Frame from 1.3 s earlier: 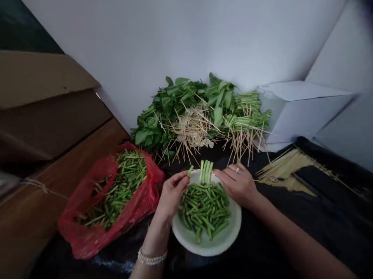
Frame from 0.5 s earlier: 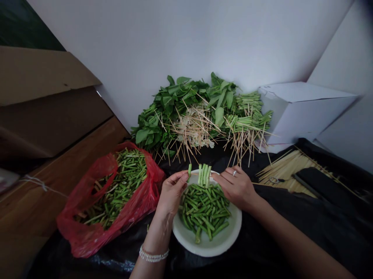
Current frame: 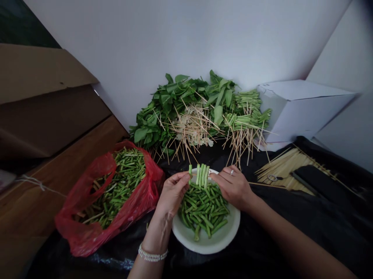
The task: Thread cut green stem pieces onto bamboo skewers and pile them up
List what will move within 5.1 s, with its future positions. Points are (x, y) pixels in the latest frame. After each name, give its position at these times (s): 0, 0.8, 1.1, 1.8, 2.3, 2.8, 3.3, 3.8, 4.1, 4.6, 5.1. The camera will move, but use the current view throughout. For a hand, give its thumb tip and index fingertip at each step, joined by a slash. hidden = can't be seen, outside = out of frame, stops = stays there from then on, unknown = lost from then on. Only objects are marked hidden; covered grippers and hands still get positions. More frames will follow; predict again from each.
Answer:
bamboo skewer: (214, 177) (213, 173) (213, 172) (213, 173) (213, 175) (214, 177) (214, 177) (214, 173) (215, 169) (212, 176) (212, 177)
green stem piece: (191, 172) (198, 170) (198, 170) (197, 171) (196, 172) (196, 174) (196, 174) (197, 170) (200, 165) (195, 173) (195, 175)
green stem piece: hidden hidden hidden (187, 172) (187, 171) (190, 173) (193, 172) (194, 170) (197, 165) (192, 173) (192, 174)
green stem piece: hidden hidden hidden hidden hidden hidden hidden hidden (195, 188) (185, 171) (187, 172)
left hand: (191, 176)/(189, 174) (188, 203)/(197, 201) (200, 195)/(206, 193) (188, 173)/(188, 169) (188, 173)/(188, 170) (190, 176)/(189, 174) (195, 179)/(192, 174) (196, 207)/(196, 208) (198, 190)/(199, 194) (185, 173)/(185, 171) (187, 175)/(184, 173)
right hand: (218, 179)/(209, 177) (217, 176)/(212, 172) (217, 176)/(213, 171) (219, 176)/(212, 173) (217, 178)/(211, 174) (216, 179)/(211, 177) (216, 178)/(210, 176) (217, 176)/(213, 172) (222, 173)/(215, 170) (216, 178)/(210, 175) (216, 179)/(209, 177)

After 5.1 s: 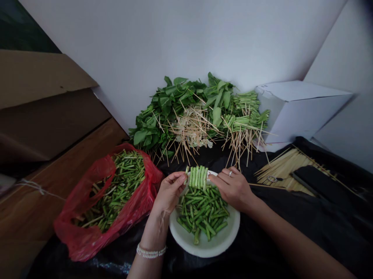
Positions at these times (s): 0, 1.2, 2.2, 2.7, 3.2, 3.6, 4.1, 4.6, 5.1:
bamboo skewer: (212, 178) (195, 153) (242, 133) hidden hidden hidden hidden hidden hidden
bamboo skewer: hidden hidden hidden hidden hidden (263, 163) (254, 172) (235, 179) (235, 183)
green stem piece: (195, 177) (176, 150) hidden hidden hidden hidden hidden hidden hidden
green stem piece: (192, 176) (171, 151) hidden hidden hidden hidden hidden hidden hidden
green stem piece: (187, 174) (167, 152) hidden hidden hidden hidden hidden hidden hidden
left hand: (187, 176)/(184, 175) (178, 158)/(176, 154) unknown
right hand: (216, 180)/(209, 178) (233, 156)/(230, 157) (237, 151)/(235, 144) (244, 147)/(239, 145) (267, 165)/(259, 166) (261, 168)/(255, 170) (230, 177)/(224, 180) (222, 181)/(212, 174) (221, 186)/(210, 178)

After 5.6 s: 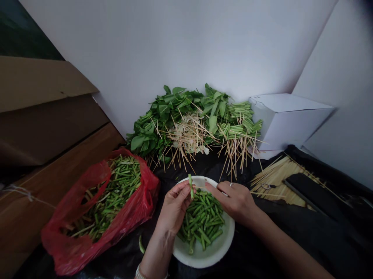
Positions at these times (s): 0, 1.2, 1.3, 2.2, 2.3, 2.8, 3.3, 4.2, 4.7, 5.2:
bamboo skewer: (228, 191) (222, 196) (222, 196) (222, 191) (222, 190) (220, 192) (220, 195) (220, 193) stops
green stem piece: (191, 186) (202, 189) (202, 189) (208, 185) (207, 185) (206, 187) (205, 190) (205, 188) (208, 184) (208, 184)
green stem piece: hidden hidden hidden (189, 189) (185, 186) (183, 185) (185, 188) hidden hidden hidden
green stem piece: hidden hidden hidden hidden hidden hidden hidden hidden (191, 210) (183, 186)
left hand: (191, 188)/(191, 183) (203, 196)/(200, 193) (203, 198)/(201, 194) (191, 193)/(191, 191) (186, 189)/(186, 187) (184, 188)/(184, 184) (186, 190)/(184, 188) (195, 218)/(196, 218) (196, 204)/(199, 201) (182, 187)/(184, 183)
right hand: (216, 194)/(206, 185) (209, 198)/(204, 193) (208, 200)/(205, 194) (217, 189)/(209, 186) (217, 190)/(208, 187) (215, 192)/(208, 187) (214, 194)/(207, 192) (214, 192)/(208, 188) (217, 189)/(210, 186) (217, 190)/(209, 188)

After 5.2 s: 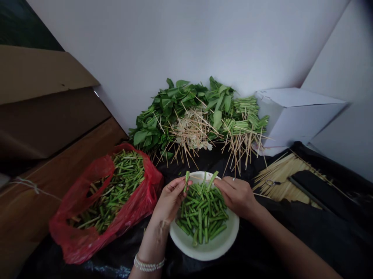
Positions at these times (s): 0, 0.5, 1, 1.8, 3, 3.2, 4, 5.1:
green stem piece: (186, 181) (187, 181) (189, 181) (203, 178) (201, 182) (200, 182) (200, 184) (199, 186)
green stem piece: hidden hidden hidden hidden (186, 181) (186, 181) (188, 182) (196, 185)
left hand: (186, 182)/(187, 178) (187, 181)/(187, 178) (189, 184)/(187, 182) (189, 200)/(197, 200) (186, 183)/(186, 178) (187, 183)/(186, 178) (188, 184)/(186, 178) (197, 189)/(197, 185)

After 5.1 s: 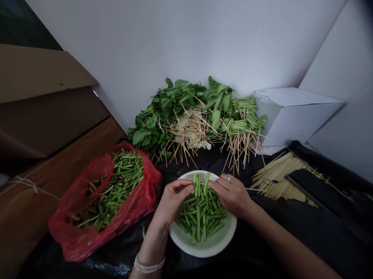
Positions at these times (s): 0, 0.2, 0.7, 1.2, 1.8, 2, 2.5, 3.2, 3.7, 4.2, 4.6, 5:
bamboo skewer: (220, 186) (222, 183) (220, 184) (220, 185) (219, 185) (219, 186) (219, 186) (219, 178) (215, 182) (214, 183) stops
green stem piece: (206, 183) (210, 178) (209, 179) (209, 181) (207, 182) (207, 182) (206, 183) (207, 175) (205, 177) (203, 180) stops
green stem piece: (198, 184) (201, 179) (201, 180) (200, 181) (199, 183) (199, 184) (198, 185) (198, 176) (196, 179) (194, 181) stops
green stem piece: (195, 184) (198, 178) (198, 179) (197, 181) (196, 182) (196, 183) (195, 183) (195, 175) (193, 177) (191, 181) stops
green stem piece: hidden hidden hidden (184, 180) (186, 181) (188, 181) (192, 182) (192, 173) (190, 175) (188, 180) stops
left hand: (196, 187)/(195, 184) (192, 195)/(195, 193) (193, 202)/(199, 199) (185, 182)/(183, 178) (186, 182)/(184, 178) (187, 182)/(185, 179) (193, 184)/(190, 180) (200, 222)/(198, 221) (186, 185)/(188, 181) (180, 181)/(184, 176) (182, 182)/(184, 176) (182, 182)/(180, 181)
right hand: (215, 187)/(208, 185) (218, 184)/(211, 180) (218, 184)/(210, 180) (218, 185)/(209, 182) (217, 185)/(209, 183) (217, 186)/(209, 184) (216, 187)/(208, 185) (220, 180)/(213, 177) (220, 183)/(212, 179) (218, 185)/(210, 182) stops

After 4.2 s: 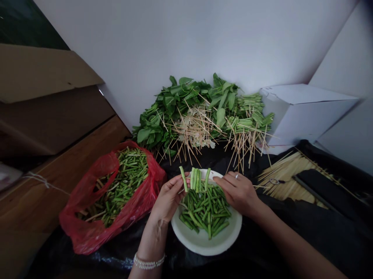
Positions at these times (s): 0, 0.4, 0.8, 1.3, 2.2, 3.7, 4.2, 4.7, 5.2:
bamboo skewer: (218, 182) (218, 183) (218, 184) (220, 181) (196, 162) hidden hidden hidden hidden
bamboo skewer: hidden hidden hidden hidden hidden hidden (268, 170) (259, 173) (262, 164)
green stem piece: (207, 178) (207, 179) (206, 180) (207, 178) (187, 159) hidden hidden hidden hidden
green stem piece: (198, 180) (198, 181) (198, 181) (199, 179) (178, 159) hidden hidden hidden hidden
green stem piece: (195, 179) (195, 180) (195, 180) (196, 177) (175, 155) hidden hidden hidden hidden
green stem piece: (192, 178) (192, 179) (192, 179) (193, 177) (171, 154) hidden hidden hidden hidden
green stem piece: (184, 179) (185, 180) (186, 179) (190, 176) (167, 155) hidden hidden hidden hidden
left hand: (185, 180)/(188, 174) (186, 180)/(188, 174) (187, 180)/(185, 179) (190, 178)/(191, 180) (172, 164)/(172, 159) (185, 168)/(183, 162) (183, 169)/(181, 166) (185, 174)/(185, 168) (196, 188)/(200, 184)
right hand: (223, 184)/(214, 180) (222, 184)/(214, 181) (222, 184)/(213, 181) (223, 182)/(214, 179) (228, 172)/(224, 173) (282, 161)/(272, 159) (269, 168)/(263, 169) (259, 172)/(253, 175) (229, 175)/(230, 181)

